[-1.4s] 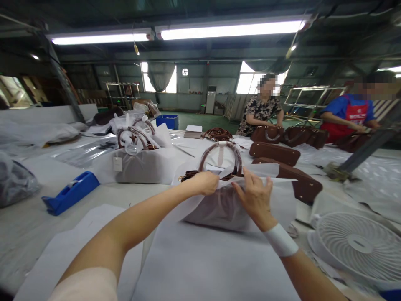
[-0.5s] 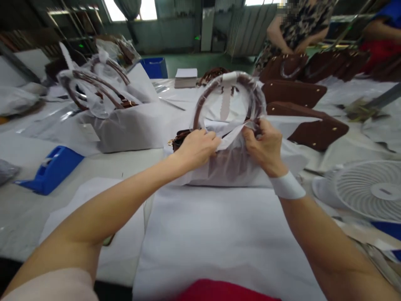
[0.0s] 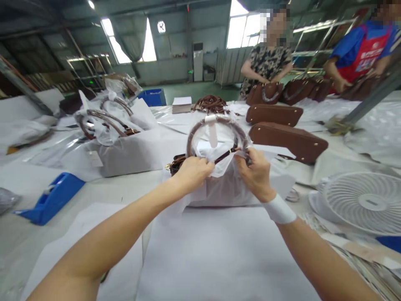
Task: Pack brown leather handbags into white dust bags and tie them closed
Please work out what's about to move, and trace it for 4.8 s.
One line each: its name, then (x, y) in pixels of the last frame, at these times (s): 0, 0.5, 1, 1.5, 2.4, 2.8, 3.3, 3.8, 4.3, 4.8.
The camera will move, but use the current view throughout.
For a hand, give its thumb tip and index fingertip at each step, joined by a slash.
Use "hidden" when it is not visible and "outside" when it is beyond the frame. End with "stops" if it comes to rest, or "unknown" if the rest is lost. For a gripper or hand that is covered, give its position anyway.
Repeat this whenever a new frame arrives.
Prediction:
brown leather handbag: (218, 170) (219, 175) (224, 197) (225, 219) (225, 239) (226, 232) (227, 228) (227, 223) (230, 229) (228, 229)
white translucent dust bag: (224, 186) (226, 191) (229, 217) (246, 255) (247, 267) (236, 254) (237, 253) (227, 249) (227, 254) (229, 253)
left hand: (203, 172)/(207, 171) (209, 175)/(210, 170) (205, 192)/(212, 190) (209, 220)/(217, 214) (199, 248)/(222, 232) (239, 187)/(228, 194) (241, 191)/(228, 183) (237, 190)/(233, 181) (217, 203)/(225, 195) (211, 203)/(220, 189)
right hand: (237, 152)/(237, 153) (240, 157)/(240, 159) (251, 176)/(256, 175) (300, 244)/(311, 239) (254, 267)/(235, 259) (229, 233)/(226, 216) (233, 235)/(224, 217) (214, 221)/(210, 203) (227, 212)/(222, 219) (233, 198)/(223, 196)

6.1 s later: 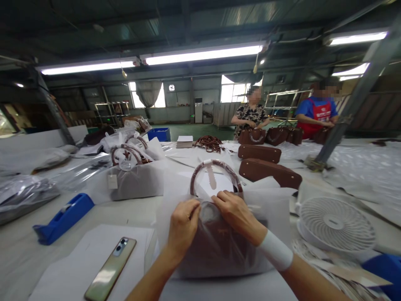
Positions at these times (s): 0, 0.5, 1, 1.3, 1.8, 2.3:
white translucent dust bag: (218, 241) (222, 237) (220, 232) (221, 230) (222, 237) (219, 238)
left hand: (198, 206)/(201, 202) (207, 206)/(216, 193) (208, 204)/(215, 206) (211, 210)/(216, 213) (209, 208)/(215, 210) (215, 213)/(222, 207)
right hand: (218, 201)/(215, 204) (220, 204)/(215, 206) (213, 233)/(221, 207) (215, 231)/(221, 214) (225, 201)/(225, 207) (231, 215)/(227, 218)

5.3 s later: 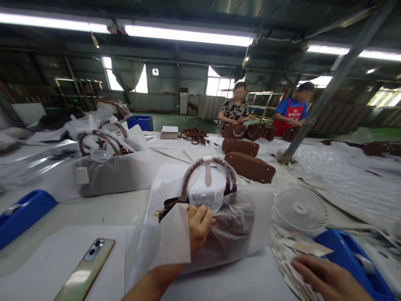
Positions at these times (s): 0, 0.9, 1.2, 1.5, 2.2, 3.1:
white translucent dust bag: (213, 236) (204, 239) (204, 240) (204, 241) (205, 242) (209, 241)
left hand: (212, 220)/(211, 213) (212, 218)/(214, 199) (211, 221)/(211, 197) (212, 219)/(213, 213) (214, 225)/(215, 211) (202, 226)/(214, 205)

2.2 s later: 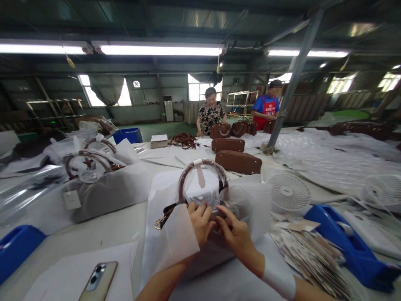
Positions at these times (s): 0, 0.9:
left hand: (213, 220)/(213, 207) (203, 224)/(210, 202)
right hand: (219, 217)/(216, 207) (209, 212)/(206, 205)

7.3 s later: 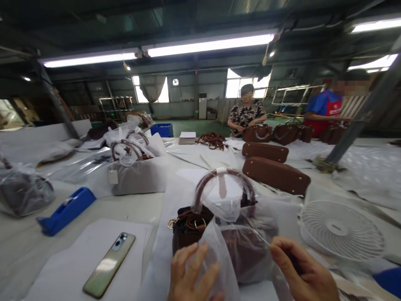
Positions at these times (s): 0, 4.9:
white translucent dust bag: (237, 253) (242, 239)
left hand: (210, 284)/(212, 266) (209, 236)/(210, 244)
right hand: (270, 246)/(269, 250) (216, 232)/(214, 244)

